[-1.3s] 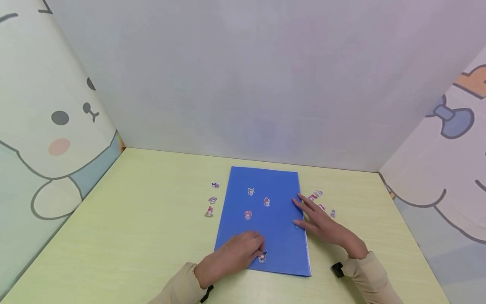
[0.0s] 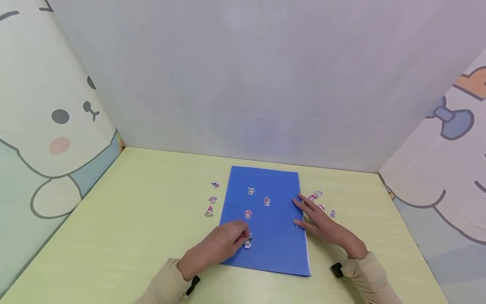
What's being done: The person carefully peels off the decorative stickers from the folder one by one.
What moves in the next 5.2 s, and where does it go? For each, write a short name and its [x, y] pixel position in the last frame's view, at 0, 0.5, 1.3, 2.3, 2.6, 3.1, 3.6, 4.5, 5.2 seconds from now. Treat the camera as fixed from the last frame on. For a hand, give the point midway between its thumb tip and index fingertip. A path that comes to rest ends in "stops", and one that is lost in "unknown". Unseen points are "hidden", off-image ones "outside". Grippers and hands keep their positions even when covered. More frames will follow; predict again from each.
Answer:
dark purple-eared character sticker: [248, 244] [236, 238] [217, 233] [209, 230] hidden hidden hidden [209, 229] [209, 229]
left hand: [247, 243] [234, 235] [213, 231] [204, 229] [210, 227] [226, 229] [238, 234] [246, 240] [245, 241]

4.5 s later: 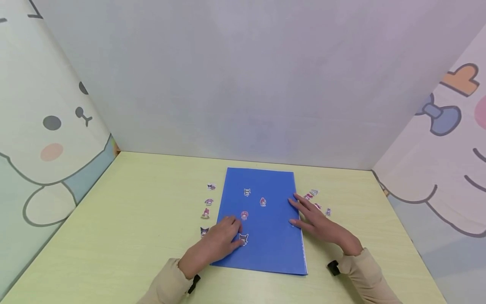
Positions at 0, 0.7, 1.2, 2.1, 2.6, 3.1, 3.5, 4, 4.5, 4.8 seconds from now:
black-eared character sticker: [244, 240] [243, 240] [243, 240] [243, 239] [243, 239] [244, 240] [245, 239] [242, 236] [236, 234] [231, 233]
left hand: [242, 242] [241, 242] [241, 241] [240, 239] [240, 238] [240, 239] [245, 240] [242, 238] [236, 235] [231, 235]

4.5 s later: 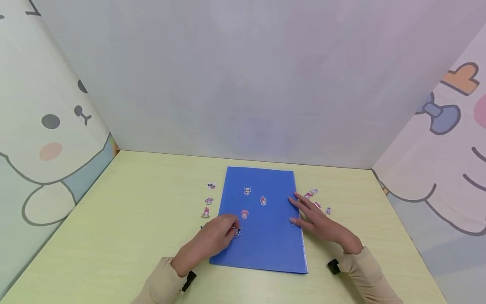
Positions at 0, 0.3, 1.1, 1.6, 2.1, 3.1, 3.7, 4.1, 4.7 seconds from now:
black-eared character sticker: [237, 233] [232, 232] [218, 229] [207, 226] [199, 224] [193, 222] hidden hidden hidden
left hand: [237, 233] [231, 234] [216, 229] [205, 225] [197, 223] [191, 224] [200, 220] [209, 218] [223, 215]

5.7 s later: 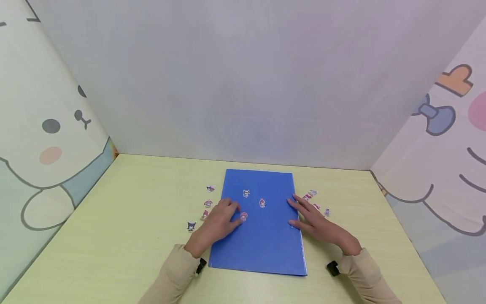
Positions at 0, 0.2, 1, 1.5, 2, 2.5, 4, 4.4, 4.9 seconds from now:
pink hooded character sticker: [244, 216] [244, 216] [244, 216] [244, 217] [244, 217] [243, 216] [220, 213] [214, 211] [206, 208]
left hand: [241, 219] [243, 219] [243, 220] [244, 220] [243, 217] [242, 217] [221, 213] [212, 211] [204, 208]

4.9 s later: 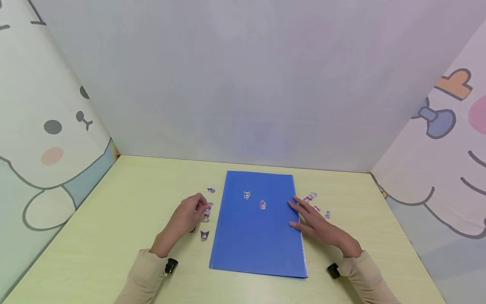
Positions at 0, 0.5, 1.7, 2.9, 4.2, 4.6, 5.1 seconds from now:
pink hooded character sticker: [207, 210] [198, 210] [193, 213] hidden [194, 213] stops
left hand: [206, 209] [196, 209] [191, 213] [216, 205] [241, 206] [248, 206] [255, 208]

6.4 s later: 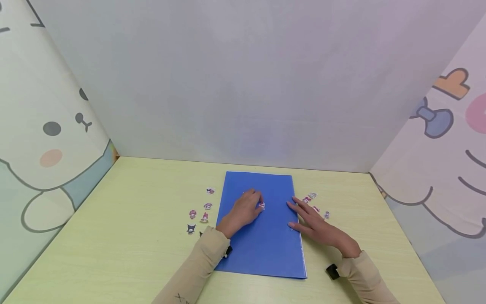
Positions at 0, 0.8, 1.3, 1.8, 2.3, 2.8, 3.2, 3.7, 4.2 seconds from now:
pink and white character sticker: [262, 206] [262, 205] [256, 203] [248, 203] [239, 201] [231, 201] [223, 200] [214, 198] [204, 197]
left hand: [263, 209] [262, 205] [258, 202] [248, 202] [239, 199] [230, 199] [223, 198] [213, 196] [203, 196]

